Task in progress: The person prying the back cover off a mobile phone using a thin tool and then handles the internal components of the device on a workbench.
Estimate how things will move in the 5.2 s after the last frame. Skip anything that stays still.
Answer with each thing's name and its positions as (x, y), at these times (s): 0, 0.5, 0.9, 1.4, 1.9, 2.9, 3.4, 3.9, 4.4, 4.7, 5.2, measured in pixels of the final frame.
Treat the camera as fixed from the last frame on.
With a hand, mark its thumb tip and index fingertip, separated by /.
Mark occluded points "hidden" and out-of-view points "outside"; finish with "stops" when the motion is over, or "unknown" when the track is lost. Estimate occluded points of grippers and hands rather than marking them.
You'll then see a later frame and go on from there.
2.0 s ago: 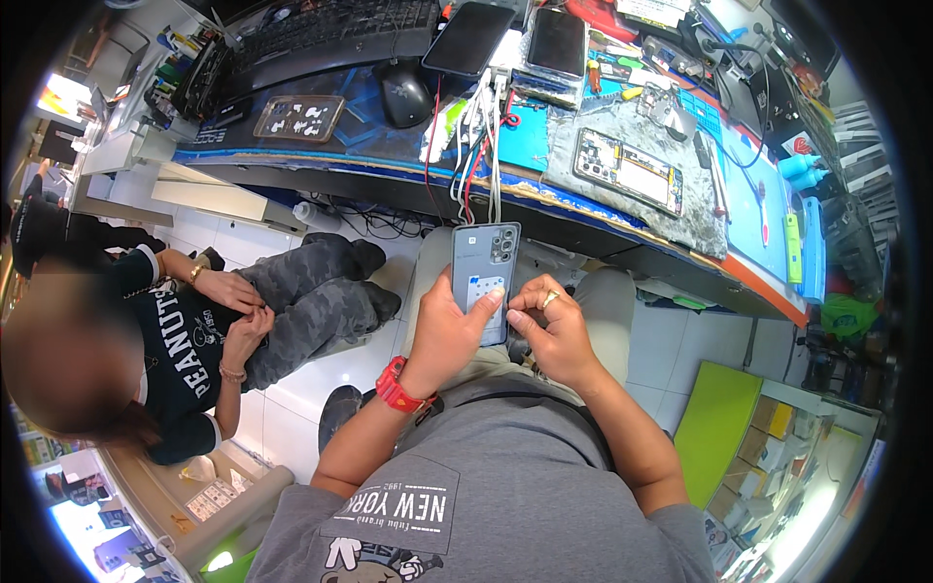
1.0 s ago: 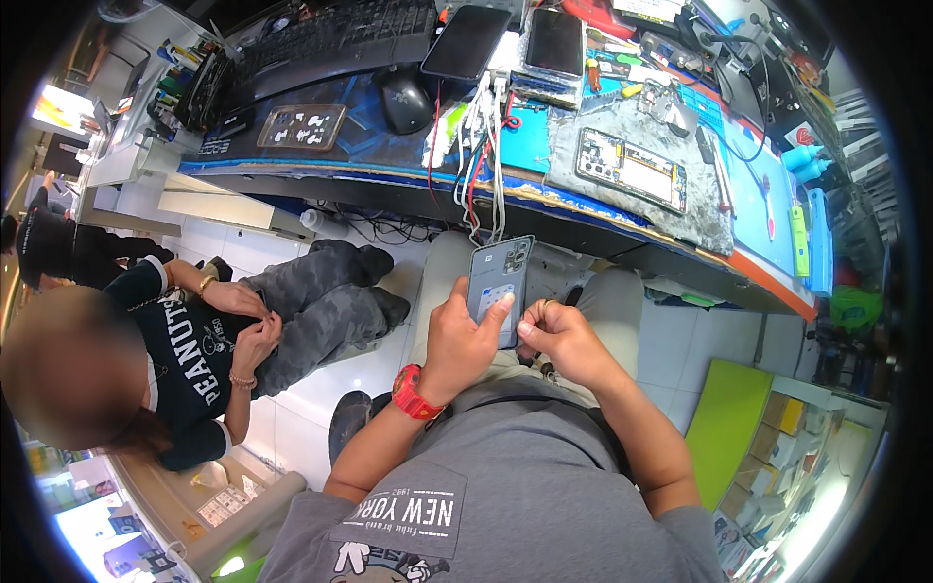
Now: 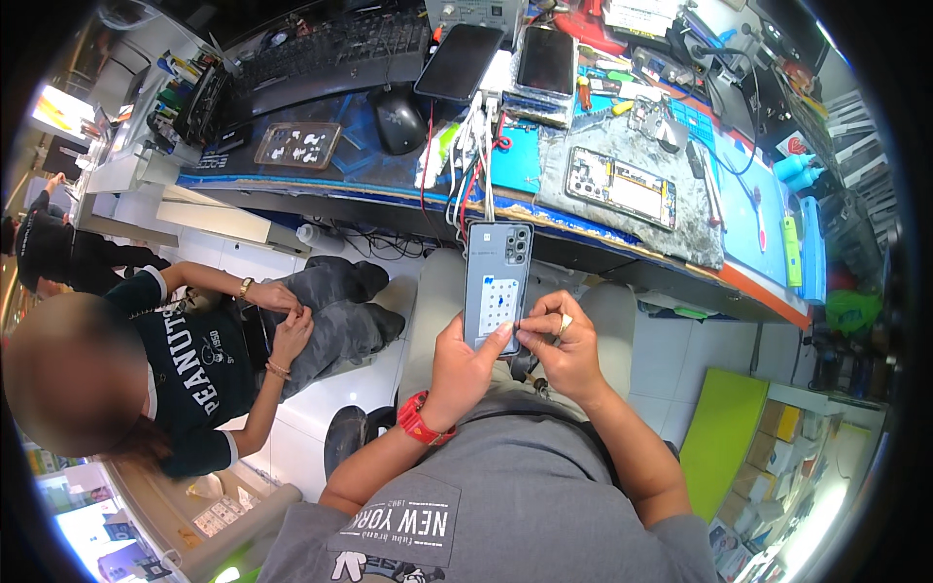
blue-grey phone back cover with sticker: (496, 286) (501, 291) (494, 282) (483, 288) (448, 278) (450, 282) (472, 285) (508, 308) (467, 281) (461, 277) (469, 289)
left hand: (505, 324)/(504, 311) (501, 320)/(495, 314) (510, 324)/(509, 312) (509, 332)/(508, 323) (479, 318)/(485, 307) (493, 325)/(494, 316) (498, 326)/(499, 317) (504, 334)/(499, 325) (491, 315)/(505, 303) (494, 317)/(505, 301) (505, 320)/(515, 310)
right hand: (521, 334)/(521, 322) (518, 339)/(518, 343) (528, 328)/(531, 327) (549, 314)/(549, 293) (653, 214)/(648, 190) (511, 327)/(524, 314) (519, 321)/(523, 326) (513, 330)/(515, 343) (518, 337)/(523, 313) (522, 332)/(528, 312) (521, 331)/(525, 330)

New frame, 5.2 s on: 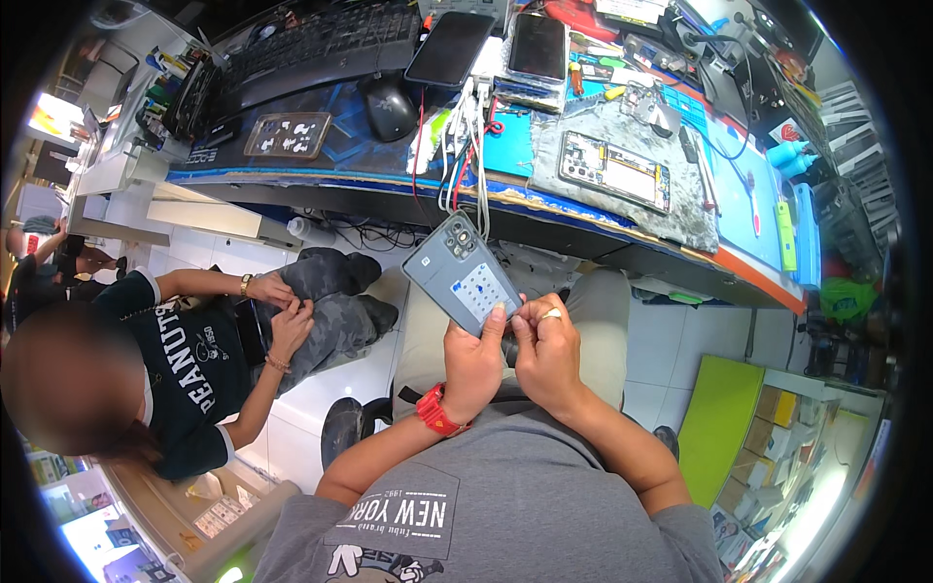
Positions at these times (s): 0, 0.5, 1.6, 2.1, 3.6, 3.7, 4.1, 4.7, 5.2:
blue-grey phone back cover with sticker: (464, 277) (451, 276) (510, 323) (500, 357) (489, 374) (489, 374) (485, 360) (479, 370) (474, 378)
left hand: (500, 307)/(510, 297) (492, 295)/(499, 276) (512, 367)/(519, 350) (517, 357)/(517, 348) (511, 378)/(514, 363) (511, 378)/(514, 363) (508, 365)/(504, 331) (494, 379)/(501, 302) (485, 387)/(509, 314)
right hand: (517, 318)/(520, 317) (493, 369)/(495, 372) (540, 309)/(542, 300) (542, 317)/(545, 322) (543, 330)/(538, 315) (543, 329)/(540, 318) (546, 332)/(548, 320) (549, 352)/(542, 345) (540, 349)/(534, 342)

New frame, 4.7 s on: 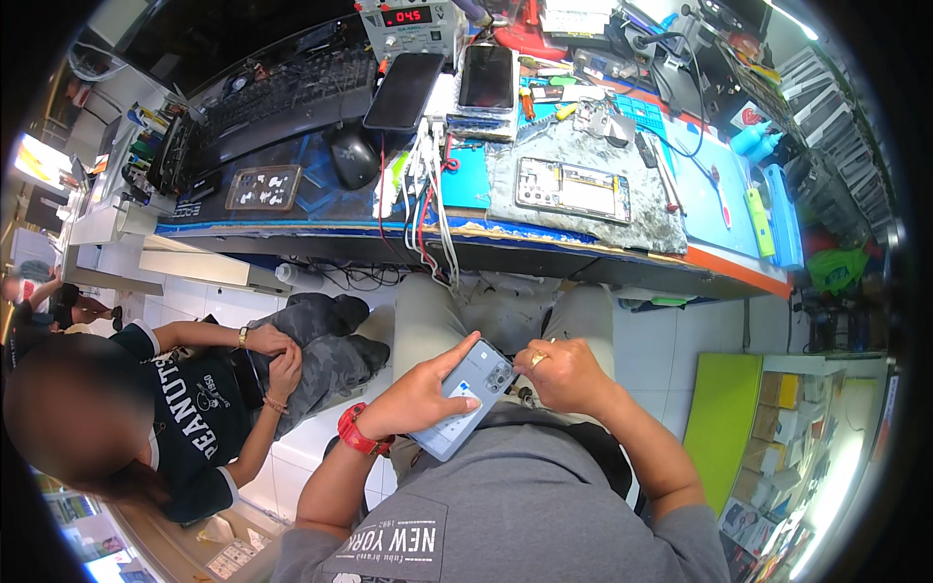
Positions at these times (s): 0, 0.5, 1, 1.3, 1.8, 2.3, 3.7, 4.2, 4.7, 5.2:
blue-grey phone back cover with sticker: (462, 398) (458, 406) (467, 410) (459, 398) (462, 405) (451, 353) (445, 366) (446, 366) stops
left hand: (477, 405)/(476, 331) (469, 413)/(486, 342) (480, 424)/(495, 351) (472, 407)/(476, 333) (477, 405)/(490, 342) (409, 337)/(421, 334) (407, 345)/(422, 346) (409, 347)/(424, 347) (409, 348)/(424, 349) (414, 351)/(430, 353)
right hand: (529, 373)/(522, 368) (521, 371)/(514, 366) (532, 304)/(539, 308) (528, 344)/(525, 338) (509, 366)/(513, 365) (530, 332)/(530, 331) (657, 219)/(631, 196) (653, 216)/(627, 196) (650, 203)/(629, 193) (577, 179)/(541, 163)

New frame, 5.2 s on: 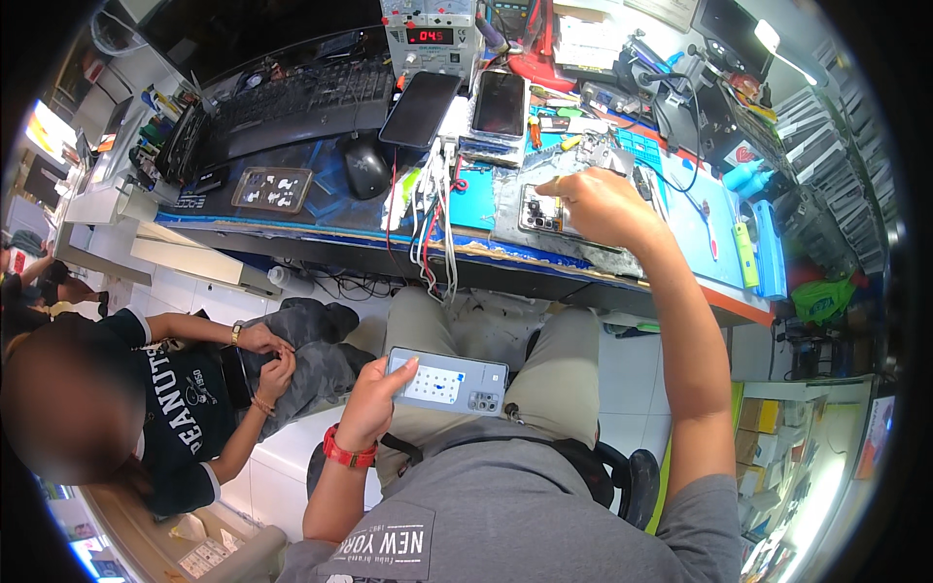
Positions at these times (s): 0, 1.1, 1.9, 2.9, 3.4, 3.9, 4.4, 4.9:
blue-grey phone back cover with sticker: (446, 382) (444, 381) (440, 380) (447, 374) (459, 370) (439, 358) (446, 364) (449, 365)
left hand: (411, 360)/(426, 363) (411, 357)/(424, 357) (406, 357)/(420, 360) (413, 351)/(428, 353) (428, 344)/(441, 348) (463, 356)/(463, 351) (469, 361)/(466, 362) (471, 365)/(471, 362)
right hand: (579, 206)/(546, 189) (652, 242)/(627, 226) (605, 225)/(580, 205) (620, 253)/(620, 249) (517, 375)/(518, 384) (493, 378)/(501, 393) (503, 379)/(514, 390) (524, 358)/(536, 368)

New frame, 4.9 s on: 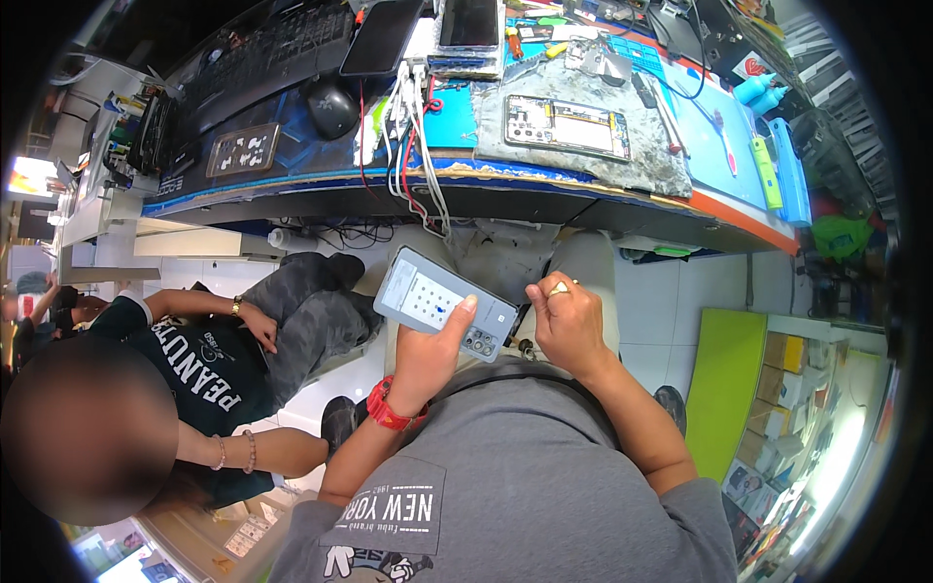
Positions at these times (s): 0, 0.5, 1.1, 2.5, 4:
blue-grey phone back cover with sticker: (445, 305) (438, 301) (456, 308) (486, 344) (501, 345)
left hand: (469, 303)/(469, 299) (465, 300)/(462, 293) (481, 317)/(474, 304) (504, 335)/(503, 318) (521, 325)/(517, 327)
right hand: (528, 289)/(543, 300) (512, 317)/(512, 302) (525, 331)/(520, 326) (509, 315)/(520, 319) (541, 292)/(539, 287)

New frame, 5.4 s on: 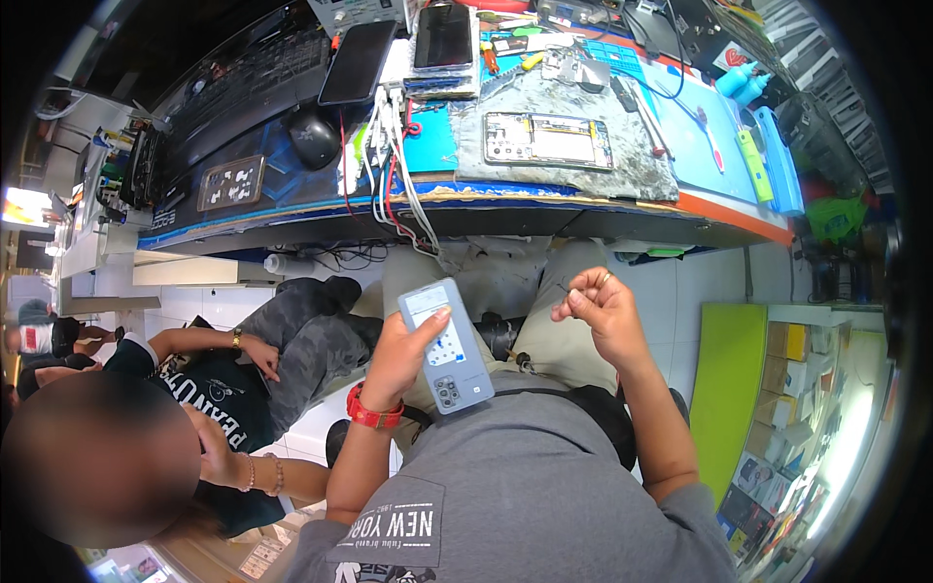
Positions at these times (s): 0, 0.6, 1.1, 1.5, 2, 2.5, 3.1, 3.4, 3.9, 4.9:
blue-grey phone back cover with sticker: (445, 347) (423, 349) (427, 350) (419, 354) (419, 354) (420, 355) (419, 354) (421, 347) (454, 284) (531, 112)
opened phone with exposed internals: (548, 141) (548, 141) (548, 141) (548, 141) (548, 141) (548, 141) (548, 141) (548, 141) (549, 139) (604, 293)
left hand: (443, 310)/(454, 310) (415, 313)/(426, 311) (419, 315)/(430, 313) (412, 319)/(424, 316) (411, 322)/(418, 314) (411, 319)/(422, 316) (410, 320)/(422, 316) (410, 312)/(423, 308) (452, 261)/(453, 245) (546, 209)/(566, 177)
right hand: (570, 291)/(569, 284) (583, 306)/(586, 307) (563, 306)/(564, 305) (523, 300)/(509, 291) (500, 293)/(496, 290) (492, 294)/(503, 292) (513, 312)/(503, 295) (549, 212)/(551, 163) (561, 178)/(562, 104) (621, 297)/(597, 273)

